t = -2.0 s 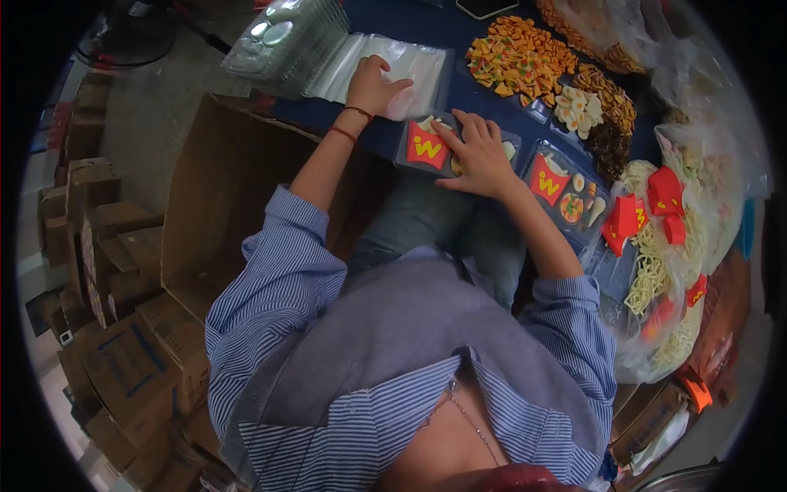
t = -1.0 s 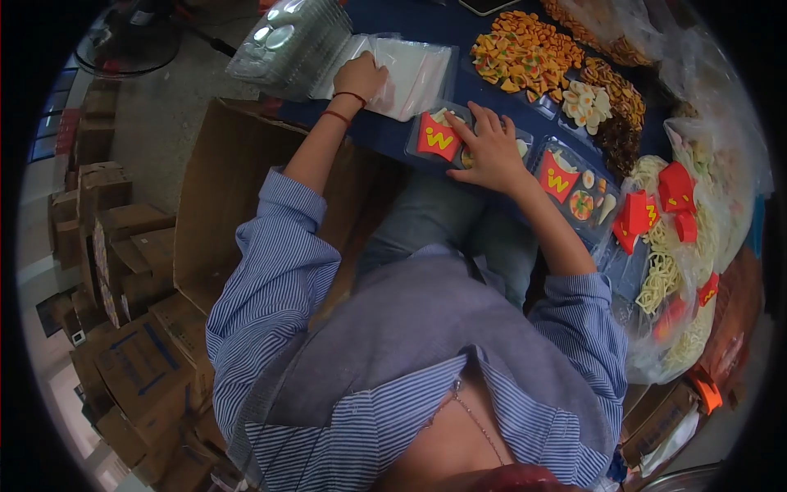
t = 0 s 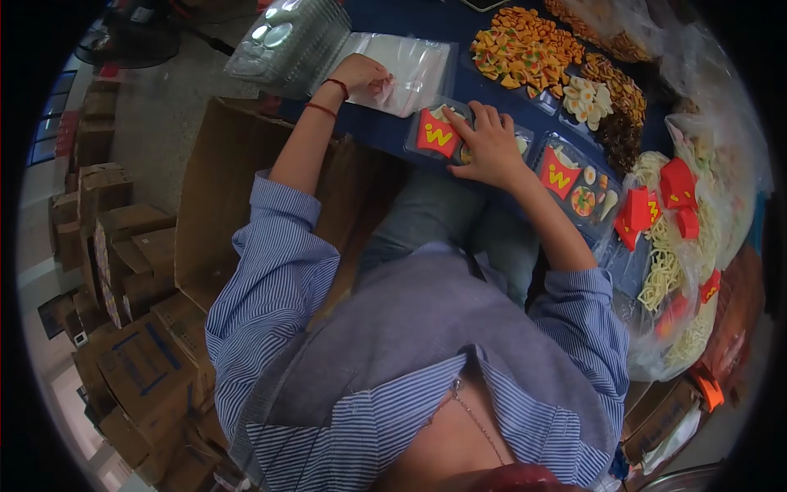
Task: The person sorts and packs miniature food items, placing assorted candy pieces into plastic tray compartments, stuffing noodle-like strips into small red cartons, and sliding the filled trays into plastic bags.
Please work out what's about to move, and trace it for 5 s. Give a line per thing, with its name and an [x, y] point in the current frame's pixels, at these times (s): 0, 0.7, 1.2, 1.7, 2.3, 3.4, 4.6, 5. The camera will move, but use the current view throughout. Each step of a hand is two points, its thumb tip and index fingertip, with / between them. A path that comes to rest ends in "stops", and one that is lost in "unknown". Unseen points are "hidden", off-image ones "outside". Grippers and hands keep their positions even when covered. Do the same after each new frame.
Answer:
filled clear candy tray: [469, 138] [452, 124] [426, 85] [428, 89] [427, 84] [426, 130] stops
clear plastic bag: [395, 71] [397, 72] [388, 68] [391, 73] [401, 75] [425, 127] stops
left hand: [388, 71]/[387, 80] [383, 80]/[370, 73] [359, 79]/[357, 71] [372, 87]/[364, 80] [392, 75]/[374, 75] [415, 184]/[422, 194] [396, 184]/[394, 201] [395, 187]/[390, 203]
right hand: [454, 166]/[446, 108] [451, 151]/[429, 94] [424, 104]/[400, 62] [427, 110]/[396, 69] [435, 101]/[456, 56] [438, 176]/[429, 149] [406, 203]/[405, 195] [408, 205]/[407, 198]

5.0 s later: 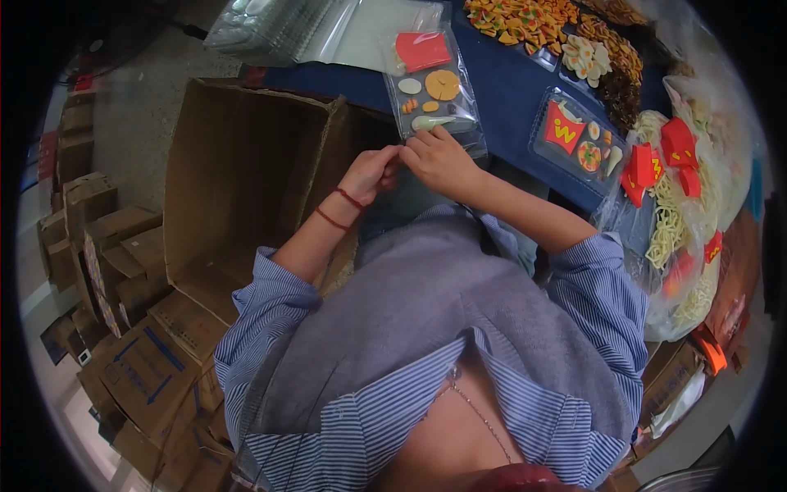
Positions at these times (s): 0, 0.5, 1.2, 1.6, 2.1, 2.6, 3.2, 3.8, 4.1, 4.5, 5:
filled clear candy tray: [429, 84] [431, 84] [430, 86] [433, 87] [436, 86] [445, 96] [437, 79] [439, 57] outside outside outside
filled clear candy tray: [580, 140] [580, 140] [580, 140] [580, 140] [580, 140] [580, 140] [580, 140] [580, 140] [580, 140] [580, 140] [564, 132]
clear plastic bag: [429, 84] [431, 87] [430, 89] [433, 89] [436, 86] [445, 96] [437, 77] [439, 54] outside outside outside
clear plastic bag: [369, 32] [369, 32] [369, 32] [369, 32] [369, 32] [369, 32] [369, 32] [369, 32] [369, 32] [369, 32] [388, 32]
left hand: [395, 146]/[392, 164] [395, 146]/[411, 158] [393, 150]/[404, 159] [387, 152]/[391, 167] [382, 149]/[390, 159] [404, 170]/[411, 159] [408, 127]/[398, 136] [405, 96]/[414, 97] outside outside [405, 54]/[383, 50]
right hand: [412, 164]/[410, 156] [492, 222]/[492, 216] [524, 240]/[523, 233] [403, 165]/[404, 161] [511, 207]/[516, 205] [530, 203]/[514, 179] [485, 124]/[486, 123] [465, 118]/[467, 94] outside [517, 27]/[520, 13] [549, 148]/[557, 97]

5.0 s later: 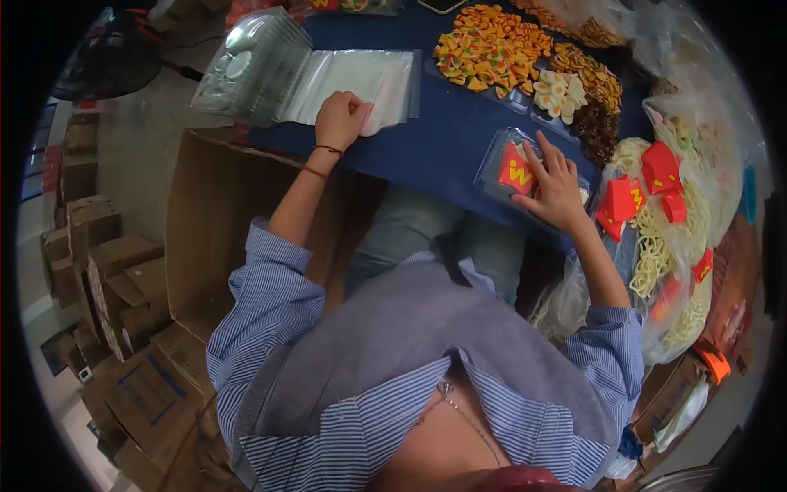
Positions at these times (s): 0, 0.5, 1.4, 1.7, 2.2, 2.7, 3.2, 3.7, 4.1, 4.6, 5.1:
filled clear candy tray: [534, 178] [542, 171] [460, 143] [413, 131] [392, 95] [394, 100] [399, 98] [390, 121] [395, 121] [411, 139] [415, 145]
clear plastic bag: [360, 89] [359, 88] [365, 88] [360, 86] [348, 87] [369, 91] [393, 100] [389, 124] [393, 125] [411, 142] [415, 143]
left hand: [377, 112]/[356, 107] [341, 86]/[338, 93] [351, 94]/[346, 94] [343, 106]/[332, 99] [329, 115]/[324, 109] [367, 90]/[355, 86] [420, 172]/[414, 175] [381, 194]/[385, 203] [369, 192]/[374, 205] [373, 201]/[374, 208] [381, 197]/[374, 200]
right hand: [518, 197]/[525, 144] [552, 172]/[558, 134] [456, 174]/[453, 116] [423, 157]/[388, 100] [390, 123]/[369, 74] [402, 110]/[418, 71] [429, 149]/[422, 122] [401, 174]/[391, 149] [376, 207]/[375, 201] [556, 338]/[556, 335] [442, 202]/[442, 190]

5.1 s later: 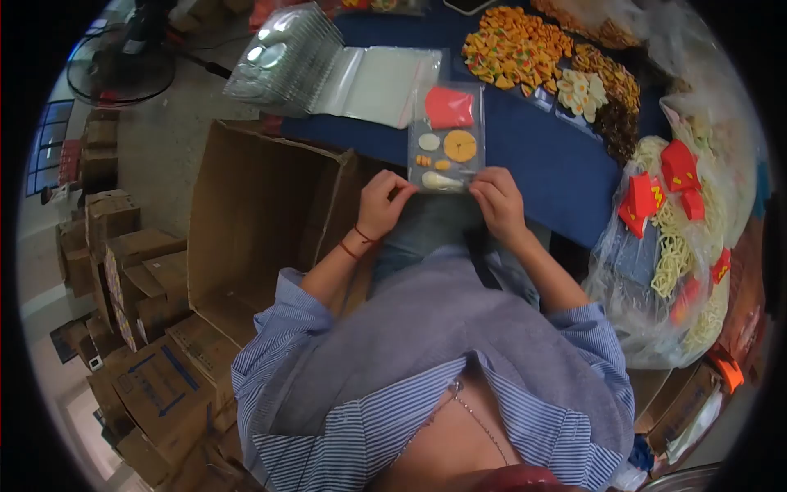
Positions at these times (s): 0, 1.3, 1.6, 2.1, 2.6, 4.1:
filled clear candy tray: [446, 138] outside outside outside stops
clear plastic bag: [446, 135] outside outside outside stops
clear compartment tray: hidden hidden hidden [282, 38] [276, 39] [535, 80]
left hand: [413, 187]/[406, 190] outside outside [280, 58]/[267, 60] [277, 58]/[280, 64] [561, 152]/[554, 146]
right hand: [473, 192]/[474, 181] [434, 99]/[421, 91] [430, 120]/[417, 118] [457, 156]/[446, 155] [347, 145]/[340, 141] [571, 140]/[556, 121]

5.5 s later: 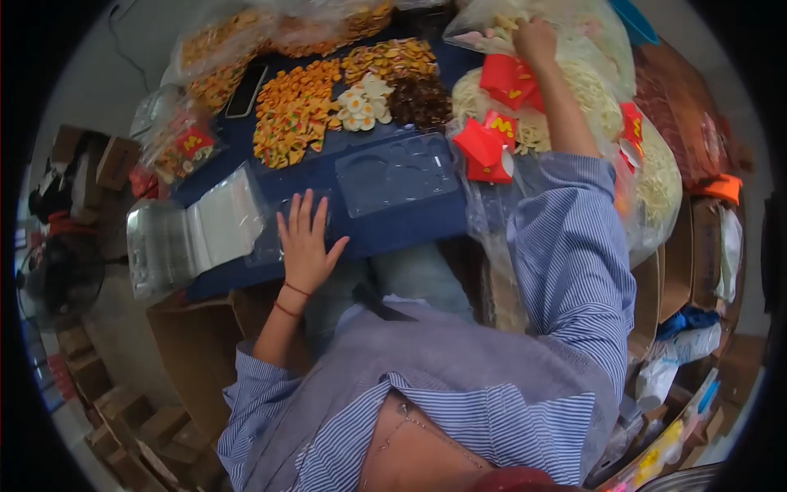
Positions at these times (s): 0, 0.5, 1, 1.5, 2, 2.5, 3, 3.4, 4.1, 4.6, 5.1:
clear compartment tray: [289, 228] [285, 218] [295, 213] [295, 213] [295, 213] [302, 207] stops
fried egg candy: hidden hidden hidden [383, 181] [289, 194] stops
small brown candy: hidden hidden hidden hidden hidden hidden hidden hidden [411, 98] [403, 129] [414, 169]
left hand: [344, 237]/[322, 198] [343, 180]/[325, 150] [348, 112]/[345, 108] [379, 187]/[381, 177] [285, 199]/[280, 189] [293, 198]/[288, 194] [390, 105]/[388, 99] [390, 103]/[384, 98] [406, 94]/[409, 97] [403, 122]/[406, 127] [415, 189]/[428, 175]
right hand: [515, 28]/[517, 20] [474, 33]/[472, 27] [379, 100]/[381, 94] [399, 174]/[396, 166] [381, 183]/[376, 174] [338, 236]/[320, 211] [404, 101]/[402, 93] [411, 96]/[415, 88] [433, 83]/[430, 81] [475, 84]/[474, 84] [430, 183]/[429, 167]

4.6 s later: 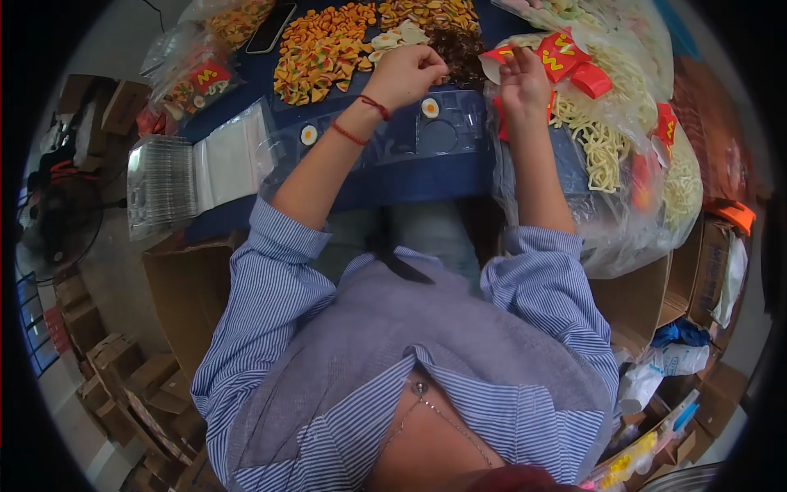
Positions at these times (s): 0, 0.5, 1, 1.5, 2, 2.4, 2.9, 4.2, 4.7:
small brown candy: [443, 76] [450, 119] [457, 164] [461, 209] [466, 213] [445, 189] [464, 139] stops
left hand: [445, 69]/[446, 75] [453, 136]/[467, 125] [463, 177]/[461, 169] [459, 211]/[468, 210] [462, 209]/[468, 204] [440, 190]/[446, 181] [449, 156]/[457, 141] [440, 63]/[432, 60] [436, 60]/[436, 51]
right hand: [523, 46]/[521, 46] [469, 133]/[471, 116] [483, 169]/[483, 166] [560, 310]/[556, 297] [474, 217]/[474, 208] [453, 197]/[452, 188] [468, 152]/[470, 142] [475, 81]/[474, 76] [487, 83]/[484, 74]

